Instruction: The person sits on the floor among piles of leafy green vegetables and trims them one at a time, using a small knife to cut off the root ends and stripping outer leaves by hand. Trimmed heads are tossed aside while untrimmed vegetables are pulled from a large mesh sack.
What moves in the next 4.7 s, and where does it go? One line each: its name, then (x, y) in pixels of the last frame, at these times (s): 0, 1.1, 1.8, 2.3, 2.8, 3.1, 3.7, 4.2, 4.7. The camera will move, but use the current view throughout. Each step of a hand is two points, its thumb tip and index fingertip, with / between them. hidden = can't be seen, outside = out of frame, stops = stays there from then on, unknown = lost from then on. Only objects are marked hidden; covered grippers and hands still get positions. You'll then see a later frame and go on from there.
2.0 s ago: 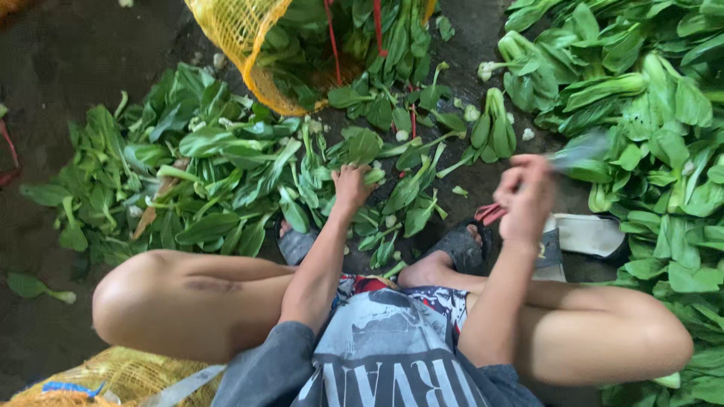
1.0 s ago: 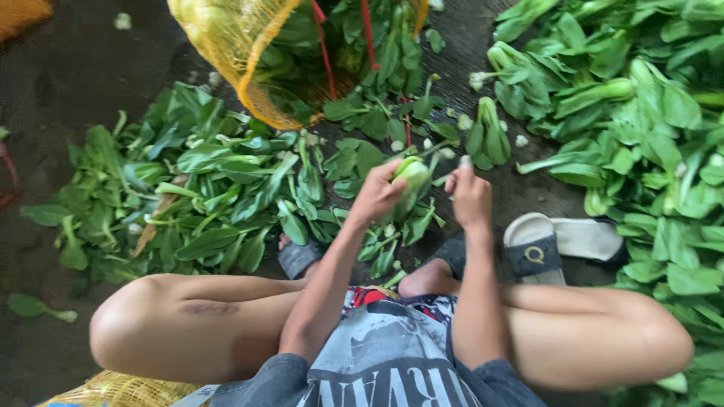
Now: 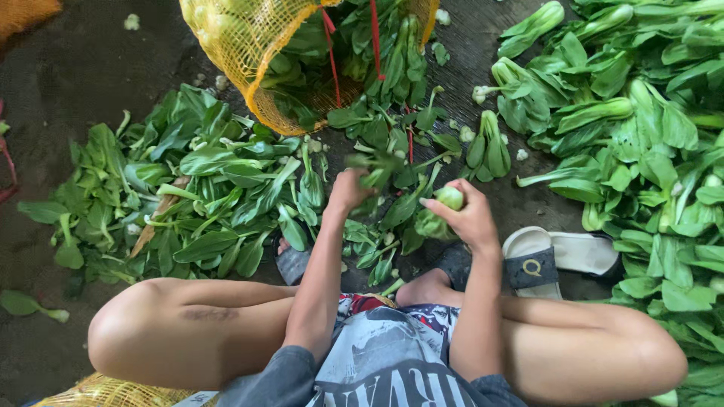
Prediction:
small red-handled knife: hidden (420, 177) (436, 173) (448, 169) (707, 296) (629, 222) (545, 197) (476, 177) hidden
bok choy head: (439, 211) (423, 199) (452, 195) (410, 210) hidden hidden hidden hidden hidden
bok choy head: (376, 175) (407, 172) (375, 162) (399, 198) hidden hidden hidden hidden hidden
bok choy head: hidden (407, 59) (407, 59) (407, 59) (407, 59) (410, 48) (438, 126) (454, 167) (417, 175)
left hand: (378, 191)/(369, 170) (411, 180)/(411, 171) (379, 168)/(372, 153) (406, 182)/(406, 171) (388, 118)/(382, 116) (411, 48)/(400, 35) (441, 143)/(442, 112) (450, 185)/(456, 161) (420, 184)/(417, 156)
right hand: (429, 204)/(443, 197) (415, 199)/(430, 184) (442, 187)/(457, 184) (405, 202)/(406, 186) outside (621, 209)/(602, 199) (485, 178)/(478, 184) (506, 166)/(489, 183) (505, 168)/(488, 194)

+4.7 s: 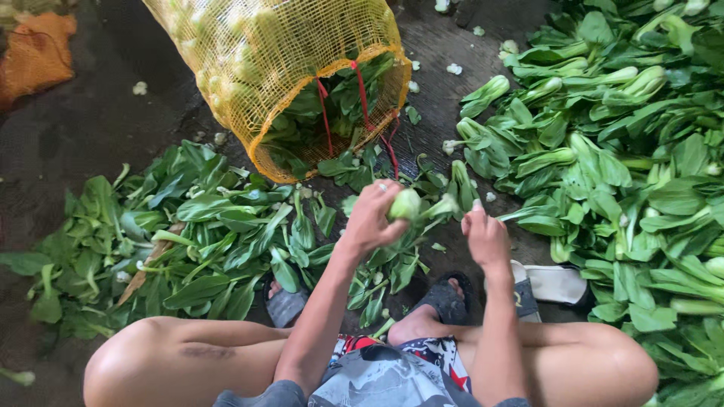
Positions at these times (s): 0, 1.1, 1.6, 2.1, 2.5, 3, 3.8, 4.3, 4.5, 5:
small red-handled knife: hidden (606, 259) (558, 242) (552, 224) (506, 207) (501, 207) (429, 223) (386, 238) (399, 227) (401, 211)
bunch of bok choy: hidden (359, 87) (371, 91) (396, 139) (347, 226) (346, 202) stops
bok choy head: hidden hidden hidden hidden hidden (357, 280) (372, 229) (376, 233) (371, 238) (374, 239)
left hand: (404, 220)/(400, 196) (365, 106)/(335, 65) (378, 103)/(348, 59) (386, 140)/(378, 134) (303, 221)/(285, 212) (367, 291)/(380, 270) (382, 240)/(374, 220) (391, 248)/(384, 233) (388, 250)/(376, 232) (370, 225)/(377, 214)
right hand: (476, 206)/(465, 230) (590, 243)/(575, 251) (543, 228)/(535, 232) (527, 210)/(521, 221) (486, 202)/(480, 206) (488, 205)/(475, 210) (427, 221)/(420, 232) (406, 222)/(399, 237) (412, 220)/(414, 232) (378, 238)/(382, 227)

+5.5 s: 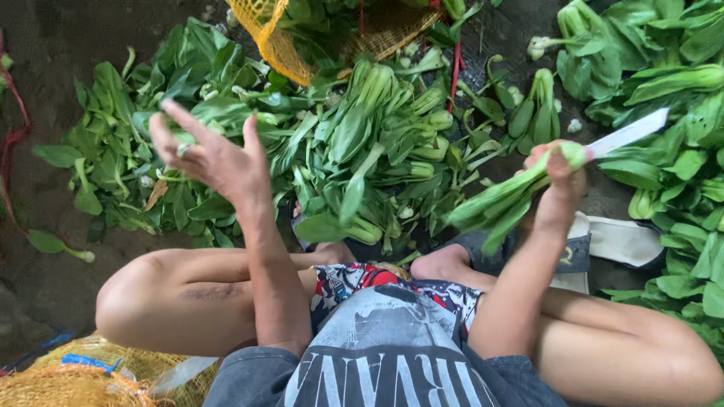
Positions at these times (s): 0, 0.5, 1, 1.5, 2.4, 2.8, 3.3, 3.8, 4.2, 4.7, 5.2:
small red-handled knife: (594, 150) (515, 160) (449, 168) (463, 164) (603, 182) (698, 194) (452, 188) (456, 183) (468, 152) (599, 155) (572, 155)
bok choy head: (518, 190) (519, 202) (455, 192) (462, 188) hidden hidden hidden hidden hidden hidden hidden
bok choy head: hidden (413, 177) (437, 165) (438, 167) hidden hidden hidden hidden hidden hidden hidden
bok choy head: hidden hidden hidden hidden hidden (402, 220) (429, 186) (427, 185) (434, 184) (510, 180) (493, 191)
bok choy head: (337, 230) (337, 230) (337, 230) (337, 230) (337, 230) (337, 230) (337, 230) (337, 230) (337, 230) (337, 230) (355, 209)
left hand: (265, 123)/(229, 110) (423, 187)/(424, 159) (446, 181)/(434, 150) (443, 180)/(433, 156) (373, 179)/(389, 168) (401, 225)/(401, 206) (445, 201)/(435, 184) (440, 202)/(433, 184) (435, 179)/(433, 163) (310, 165)/(305, 151) (378, 220)/(382, 195)
right hand: (549, 154)/(548, 147) (501, 180)/(529, 173) (443, 201)/(463, 177) (454, 196)/(470, 174) unknown

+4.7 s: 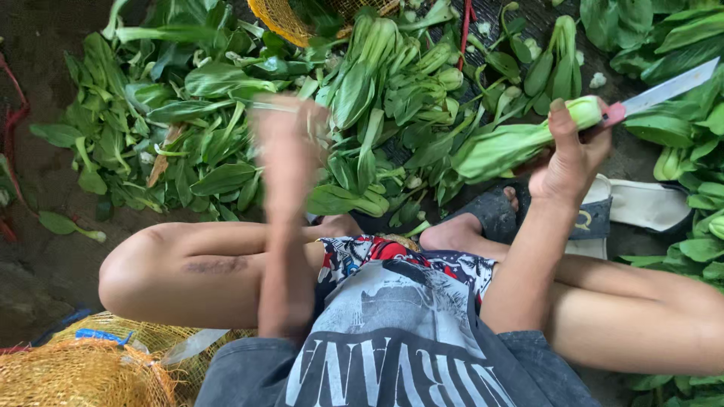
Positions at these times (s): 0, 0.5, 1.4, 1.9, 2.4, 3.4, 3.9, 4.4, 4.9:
small red-handled knife: (628, 107) (597, 108) (437, 152) (453, 134) (469, 116) (564, 106) (624, 100) (462, 135) (461, 141)
bok choy head: (526, 141) (508, 153) (450, 168) (481, 160) (455, 191) hidden hidden hidden hidden
bok choy head: (345, 201) (361, 179) (425, 146) (417, 146) (431, 198) hidden hidden hidden hidden
large bok choy head: (362, 66) (362, 66) (362, 66) (362, 66) (362, 66) (362, 66) (382, 57) (446, 133) (447, 140)
left hand: (312, 134)/(305, 119) (386, 191)/(389, 165) (434, 164)/(420, 128) (425, 161)/(409, 129) (418, 145)/(423, 137) (406, 160)/(394, 146) (407, 74)/(379, 44) (452, 152)/(442, 103) (456, 155)/(450, 120)
right hand: (556, 108)/(581, 101) (520, 129)/(548, 118) (438, 168)/(452, 154) (461, 164)/(477, 149) (436, 170)/(441, 144) outside (601, 105)/(565, 109) (492, 120)/(477, 140) (494, 124)/(480, 142)

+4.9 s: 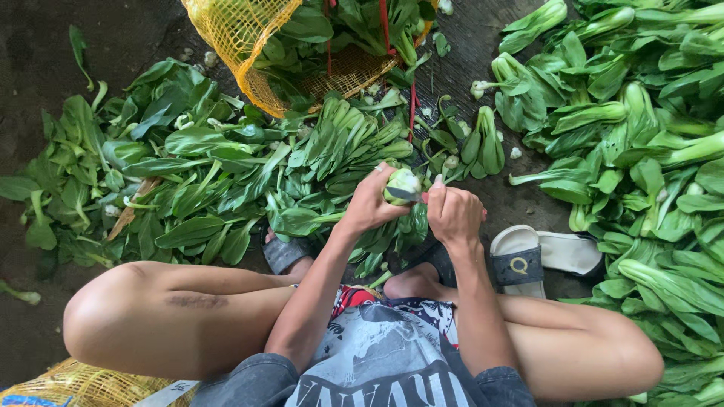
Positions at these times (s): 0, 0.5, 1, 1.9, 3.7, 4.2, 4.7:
small red-handled knife: (414, 197) (446, 177) (540, 162) (423, 179) hidden (597, 179) (433, 183)
large bok choy head: (402, 194) (417, 211) (476, 207) (430, 203) hidden hidden hidden
bok choy head: hidden hidden (384, 176) (403, 184) hidden hidden hidden
bok choy head: hidden hidden hidden hidden (377, 174) (394, 192) (408, 180)
left hand: (411, 208)/(404, 180) (412, 178)/(411, 170) (384, 162)/(373, 151) (415, 186)/(415, 178) (378, 200)/(370, 193) (388, 202)/(387, 177) (415, 190)/(417, 164)
right hand: (439, 183)/(429, 198) (430, 195)/(427, 188) (520, 183)/(500, 166) (421, 214)/(433, 185) (721, 247)/outside (576, 181)/(553, 183) (456, 174)/(443, 191)

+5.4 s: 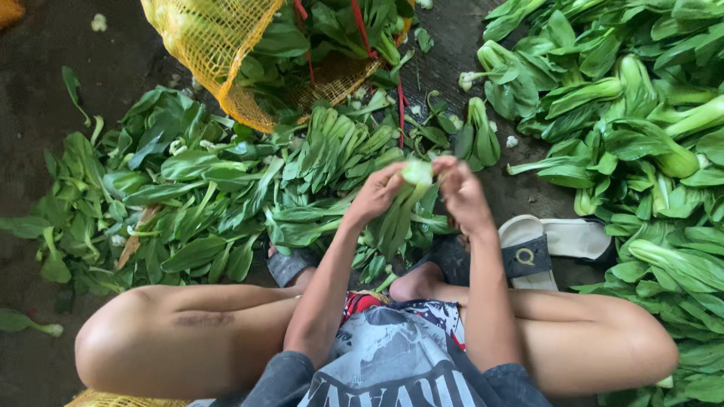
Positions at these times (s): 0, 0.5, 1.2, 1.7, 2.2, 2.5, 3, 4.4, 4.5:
small red-handled knife: (445, 175) (425, 164) hidden hidden (412, 174) (425, 166) (435, 152) (427, 168) (430, 171)
bok choy head: (407, 201) (412, 219) (449, 197) (416, 195) (418, 194) (432, 186) (409, 204) hidden hidden
bok choy head: hidden hidden (397, 170) (388, 172) (394, 176) (392, 176) (390, 189) hidden hidden
left hand: (403, 174)/(413, 167) (397, 170)/(401, 159) (396, 176)/(386, 160) (398, 177)/(389, 157) (406, 181)/(395, 163) (401, 181)/(398, 167) (387, 161)/(402, 151) (408, 177)/(412, 160) (410, 179)/(418, 164)
right hand: (454, 172)/(439, 176) (409, 181)/(403, 177) (430, 191)/(446, 173) (405, 204)/(420, 179) (407, 200)/(424, 180) (420, 193)/(439, 177) (416, 200)/(416, 175) (450, 157)/(438, 175) (453, 160)/(440, 177)

